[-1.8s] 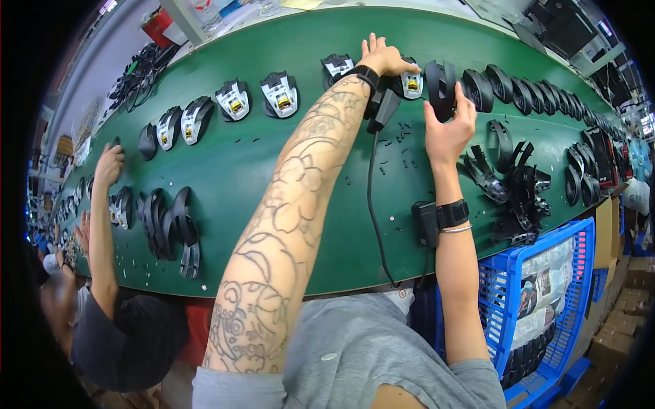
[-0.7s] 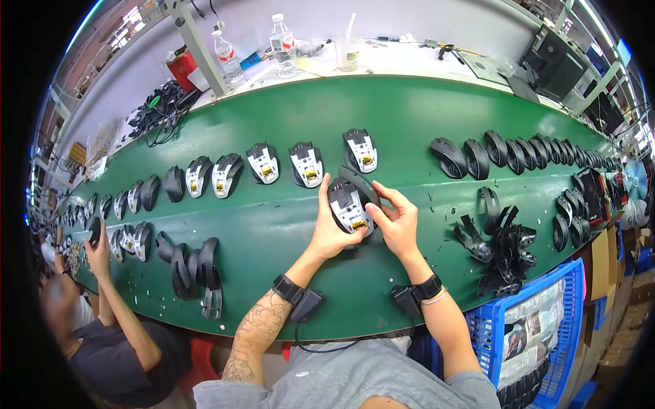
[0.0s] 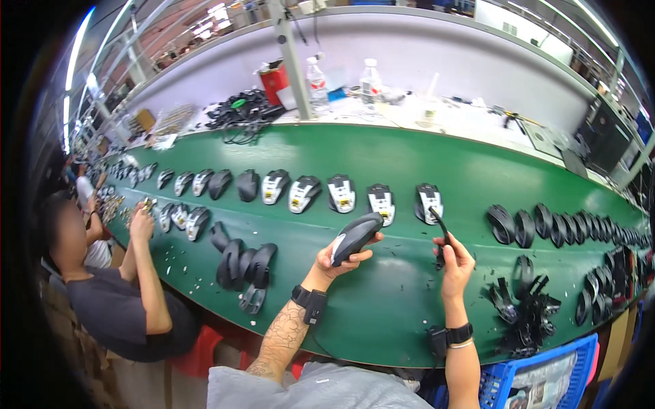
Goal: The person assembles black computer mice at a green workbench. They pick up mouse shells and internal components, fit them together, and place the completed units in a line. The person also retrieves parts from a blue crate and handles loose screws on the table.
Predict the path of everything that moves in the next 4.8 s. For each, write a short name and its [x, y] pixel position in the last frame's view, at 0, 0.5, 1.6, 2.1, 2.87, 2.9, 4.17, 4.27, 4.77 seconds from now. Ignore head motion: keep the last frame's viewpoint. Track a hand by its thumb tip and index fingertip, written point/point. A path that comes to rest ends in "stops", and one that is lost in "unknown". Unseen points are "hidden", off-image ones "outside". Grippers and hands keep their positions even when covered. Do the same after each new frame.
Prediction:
black computer mouse body: [355, 239] [304, 231] [303, 238] [308, 230] hidden hidden hidden hidden hidden
black computer mouse body: [428, 203] [428, 203] [428, 203] [428, 203] [428, 203] [428, 203] [461, 206] [455, 203] [424, 214]
black mouse top cover: [441, 227] [438, 236] [426, 235] [423, 234] [422, 236] [422, 234] [464, 203] [457, 199] [430, 209]
left hand: [326, 264]/[376, 220] [280, 253]/[334, 201] [275, 265]/[330, 204] [275, 259]/[325, 208] [383, 255]/[392, 243] [382, 251]/[391, 242] [393, 245]/[403, 240] [394, 244]/[404, 240] [396, 239]/[402, 228]
right hand: [446, 245]/[446, 231] [442, 246]/[442, 232] [431, 244]/[433, 237] [428, 247]/[431, 240] [420, 248]/[435, 234] [420, 248]/[436, 234] [455, 210]/[470, 196] [455, 209]/[472, 193] [436, 231]/[448, 203]

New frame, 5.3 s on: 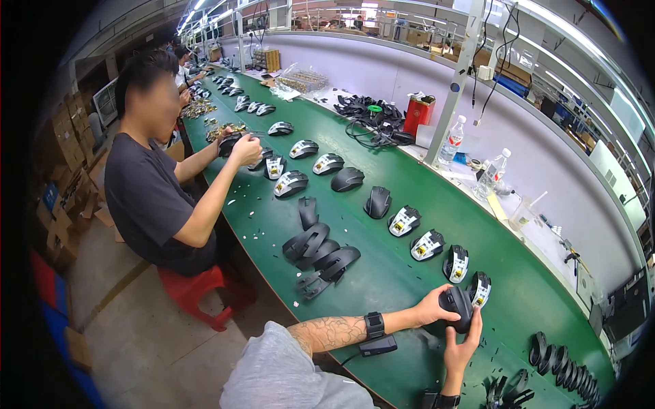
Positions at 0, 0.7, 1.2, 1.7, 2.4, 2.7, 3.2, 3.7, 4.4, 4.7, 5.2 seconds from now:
black computer mouse body: [456, 309] [458, 315] [455, 316] [460, 308] [479, 317] [522, 320] [536, 324] stops
black computer mouse body: [479, 289] [479, 289] [479, 289] [479, 289] [479, 289] [479, 289] [479, 289] [479, 289] [479, 289] [479, 289] [515, 313]
black mouse top cover: [458, 307] [459, 313] [455, 314] [467, 302] [488, 314] [526, 317] [536, 324] stops
black mouse top cover: hidden hidden hidden hidden hidden hidden hidden [475, 363] [487, 324] [516, 331] [516, 332]
left hand: [459, 318]/[461, 294] [460, 323]/[462, 300] [455, 293]/[461, 304] [454, 309]/[456, 308] [449, 295]/[455, 314] [449, 302]/[453, 316] [450, 311]/[454, 319] [471, 342]/[478, 340] [489, 309]/[489, 313] [501, 302]/[495, 281] [498, 316]/[509, 288]
right hand: [457, 327]/[476, 310] [477, 330]/[467, 328] [477, 328]/[468, 329] [446, 332]/[477, 313] [461, 328]/[473, 321] [496, 326]/[510, 332] [491, 372]/[510, 364] [469, 370]/[494, 351] [476, 334]/[502, 316] [502, 331]/[523, 327] [506, 336]/[521, 331]

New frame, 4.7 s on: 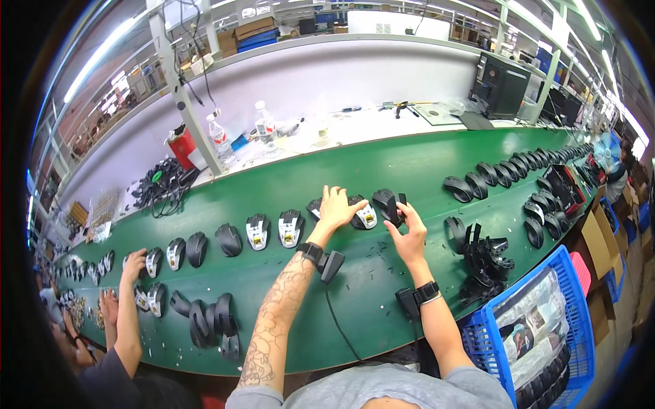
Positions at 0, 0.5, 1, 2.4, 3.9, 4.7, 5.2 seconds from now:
black computer mouse body: [363, 213] [364, 208] [340, 258] [350, 275] [323, 263] stops
black mouse top cover: [396, 211] [398, 211] [380, 224] [379, 224] [322, 258] stops
left hand: [363, 205]/[344, 196] [372, 216]/[357, 190] [350, 278]/[329, 240] [349, 297]/[342, 252] [334, 266]/[313, 251] [325, 265]/[313, 252] [294, 254]/[316, 255]
right hand: [385, 223]/[398, 203] [393, 222]/[400, 207] [379, 234]/[382, 218] [379, 234]/[383, 218] [334, 279]/[333, 252] [344, 262]/[343, 267] [333, 277]/[341, 249]

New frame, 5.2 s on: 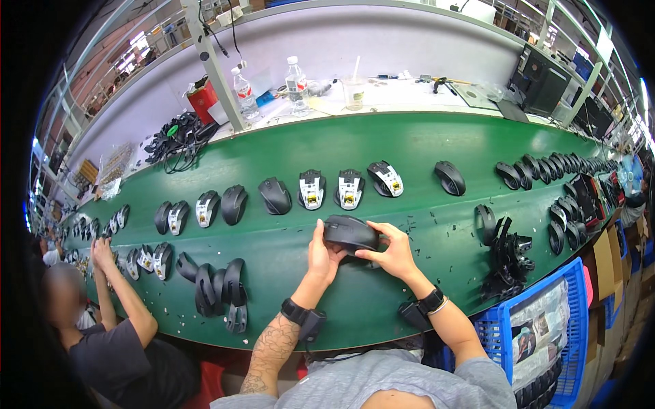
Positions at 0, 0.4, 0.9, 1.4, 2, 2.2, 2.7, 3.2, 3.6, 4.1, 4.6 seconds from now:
black computer mouse body: [351, 235] [357, 235] [371, 212] [441, 182] stops
black mouse top cover: [352, 231] [358, 229] [372, 209] [442, 181] stops
black mouse top cover: [485, 223] [485, 223] [485, 223] [485, 223] [489, 223] [489, 229] [455, 211] [414, 206] [419, 208] [435, 203] [457, 198]
left hand: [317, 222]/[341, 224] [352, 232]/[364, 255] [370, 239]/[368, 249] [479, 320]/[491, 324] [387, 344]/[384, 351] [353, 337]/[362, 345] [319, 337]/[337, 354] [377, 215]/[371, 200] [406, 188]/[404, 201] [422, 182]/[421, 192] [423, 174]/[401, 155]
right hand: [358, 252]/[369, 222] [366, 242]/[370, 231] [381, 222]/[397, 207] [425, 199]/[440, 183] [477, 214]/[485, 206] [476, 217]/[479, 210] [454, 217]/[463, 193] [401, 217]/[419, 190] [401, 219]/[420, 198] [418, 210]/[437, 194] [445, 200]/[455, 190]

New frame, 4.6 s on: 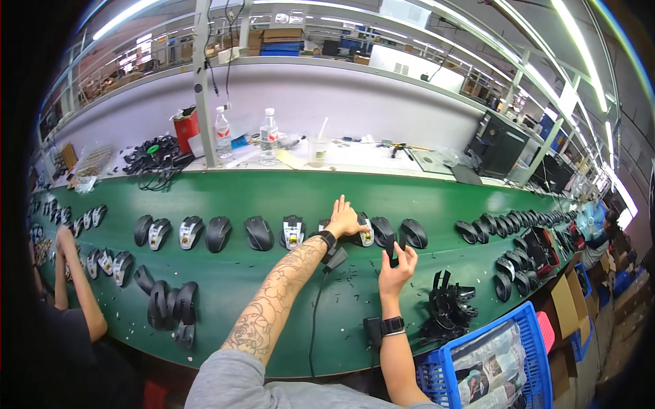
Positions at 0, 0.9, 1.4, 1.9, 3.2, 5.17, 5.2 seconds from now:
black computer mouse body: [362, 230] [308, 261] [317, 268] [309, 259] [318, 266] stops
black mouse top cover: [392, 248] [307, 260] [303, 266] [292, 260] [307, 265] [321, 264] [321, 264]
left hand: [369, 230]/[351, 212] [295, 245]/[298, 238] [320, 264]/[313, 252] [319, 262]/[302, 245] [310, 251]/[320, 255] [301, 259]/[318, 278] [302, 258]/[318, 279]
right hand: [385, 253]/[396, 244] [313, 284]/[332, 255] [320, 282]/[332, 257] [337, 268]/[334, 261] [327, 281]/[337, 255] [324, 282]/[329, 258] [326, 280]/[330, 258]

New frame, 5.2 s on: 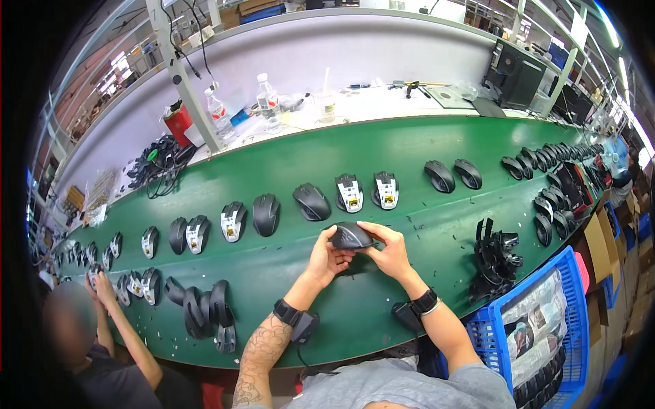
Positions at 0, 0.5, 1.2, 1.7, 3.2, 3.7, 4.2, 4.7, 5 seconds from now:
black computer mouse body: [351, 237] [421, 198] [429, 205] [428, 178] stops
black mouse top cover: [352, 234] [422, 196] [431, 203] [429, 177] stops
black mouse top cover: hidden hidden hidden hidden [393, 242] [349, 231] [374, 212] [430, 191] [432, 190]
left hand: [330, 227]/[352, 246] [336, 229]/[359, 248] [354, 247]/[363, 254] [358, 250]/[364, 256] [357, 237]/[365, 235] [334, 220]/[342, 224] [365, 195]/[368, 202] [414, 174]/[395, 158] [415, 186]/[389, 165]
right hand: [360, 247]/[360, 221] [426, 208]/[434, 191] [429, 219]/[445, 195] [421, 212]/[430, 194] [403, 229]/[400, 215] [347, 246]/[350, 210] [372, 228]/[379, 195] [419, 199]/[435, 185] [423, 200]/[435, 187]

